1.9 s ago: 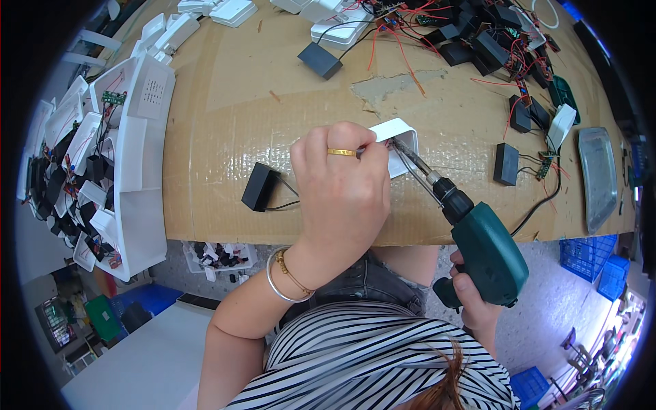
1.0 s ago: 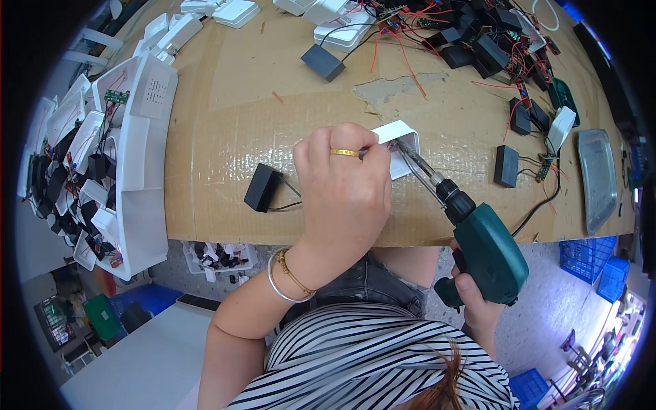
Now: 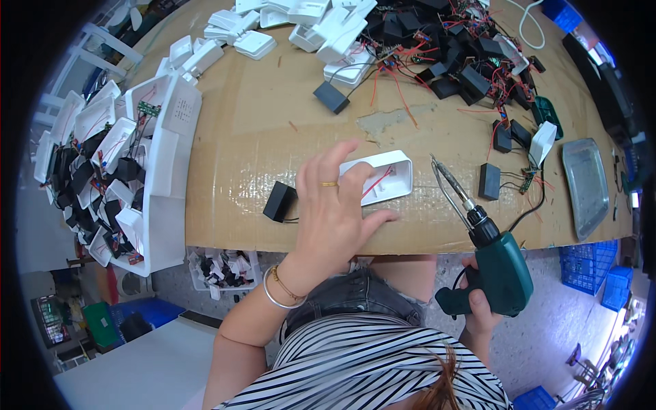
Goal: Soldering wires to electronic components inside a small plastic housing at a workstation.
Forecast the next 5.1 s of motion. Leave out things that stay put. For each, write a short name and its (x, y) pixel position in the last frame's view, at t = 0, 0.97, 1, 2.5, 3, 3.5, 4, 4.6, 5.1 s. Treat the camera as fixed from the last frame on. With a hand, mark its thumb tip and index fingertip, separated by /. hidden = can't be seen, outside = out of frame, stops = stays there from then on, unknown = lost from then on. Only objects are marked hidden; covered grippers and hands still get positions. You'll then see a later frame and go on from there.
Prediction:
green soldering gun: (499, 266) (492, 226) (495, 228) (508, 211) (511, 212) (514, 209) (514, 211) (459, 224) (447, 218)
white plastic housing: (377, 177) (93, 130) (94, 124) hidden hidden hidden hidden hidden hidden
black module with wired circuit board: hidden hidden hidden hidden (341, 9) (291, 164) (254, 181) (267, 198) (271, 200)
left hand: (385, 210)/(373, 167) (126, 128)/(90, 132) (128, 124)/(86, 129) (398, 71)/(391, 51) outside (296, 131)/(295, 122) (328, 184)/(316, 161) (357, 255)/(357, 245) (352, 252)/(352, 241)
right hand: (475, 294)/(481, 254) (471, 263)/(476, 224) (471, 263)/(475, 224) (497, 245)/(478, 213) (501, 242)/(485, 212) (502, 238)/(484, 209) (501, 237)/(484, 208) (373, 267)/(404, 210) (374, 248)/(395, 208)

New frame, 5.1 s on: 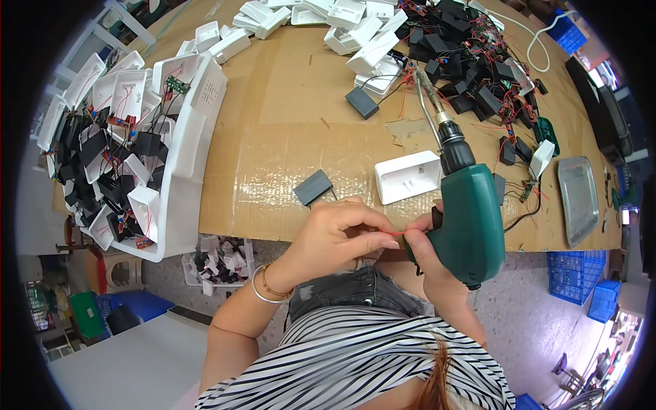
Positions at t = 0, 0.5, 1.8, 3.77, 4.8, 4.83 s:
green soldering gun: (470, 215) (521, 255) (479, 263) (482, 261) (494, 273) (495, 274)
left hand: (388, 241)/(387, 232) (408, 194)/(406, 190) (407, 188)/(410, 186) unknown
right hand: (406, 239)/(427, 204) (490, 279)/(493, 241) (450, 284)/(464, 256) (455, 282)/(459, 264) (462, 293)/(472, 265) (463, 293)/(473, 266)

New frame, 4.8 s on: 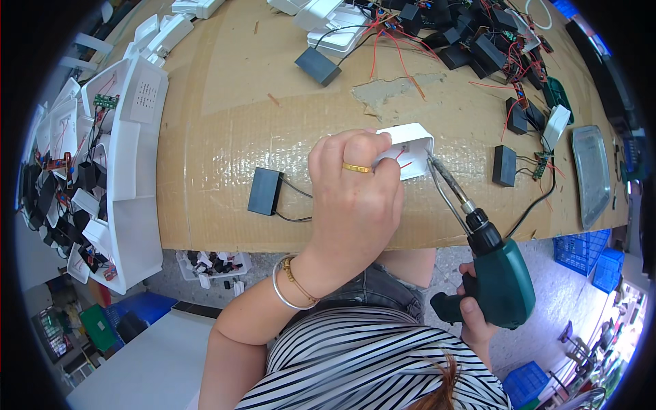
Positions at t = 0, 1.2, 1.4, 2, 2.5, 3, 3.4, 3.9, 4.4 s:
green soldering gun: (502, 276) (483, 269) (481, 262) (480, 258) (480, 258) (481, 258) (487, 271) (511, 288) (513, 270)
white plastic housing: (403, 152) (406, 150) (407, 149) (408, 149) (407, 149) (408, 148) (408, 149) (411, 148) (387, 149)
black module with wired circuit board: (265, 191) (272, 211) (273, 216) (274, 215) (273, 216) (274, 216) (273, 216) (275, 214) (260, 215)
left hand: (388, 173)/(390, 172) (392, 162)/(387, 157) (392, 163)/(385, 158) (392, 166)/(384, 162) (391, 167)/(386, 160) (391, 167)/(386, 160) (390, 169)/(384, 162) (393, 167)/(388, 161) (364, 174)/(357, 116)
right hand: (463, 301)/(476, 261) (442, 295)/(468, 251) (440, 289)/(467, 247) (438, 286)/(463, 245) (442, 283)/(458, 254) (444, 281)/(455, 258) (446, 296)/(468, 256) (469, 305)/(483, 263) (475, 291)/(493, 252)

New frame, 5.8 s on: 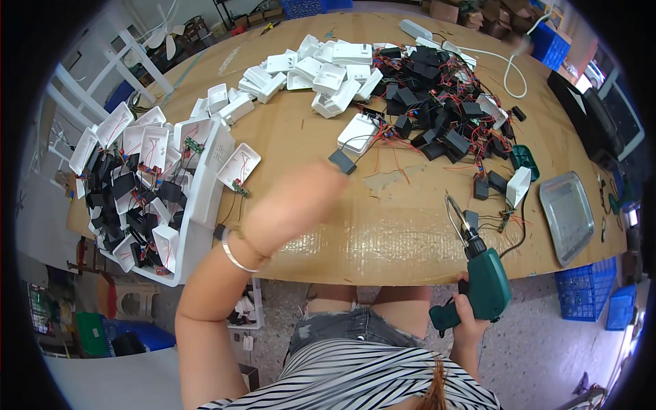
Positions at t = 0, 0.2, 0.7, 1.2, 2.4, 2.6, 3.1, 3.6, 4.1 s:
green soldering gun: (487, 280) (489, 282) (495, 280) (495, 280) (461, 311) (454, 309) (452, 303) stops
black module with wired circuit board: hidden hidden hidden (341, 109) (307, 214) stops
left hand: (321, 192)/(337, 180) (376, 205)/(391, 195) (367, 129)/(379, 124) (297, 47)/(301, 50) (389, 220)/(386, 217) stops
right hand: (458, 298)/(472, 273) (460, 301)/(473, 275) (467, 298)/(482, 272) (466, 297)/(481, 272) (430, 326)/(445, 301) (426, 323)/(441, 299) (420, 319)/(439, 292) stops

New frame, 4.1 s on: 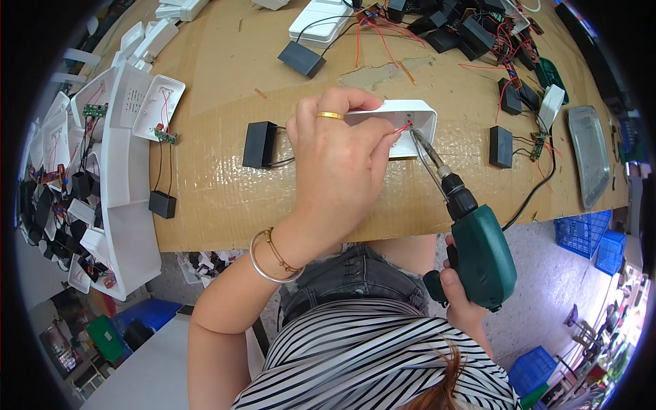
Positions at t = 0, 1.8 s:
right hand: (440, 275)/(462, 237) (453, 272)/(469, 236)

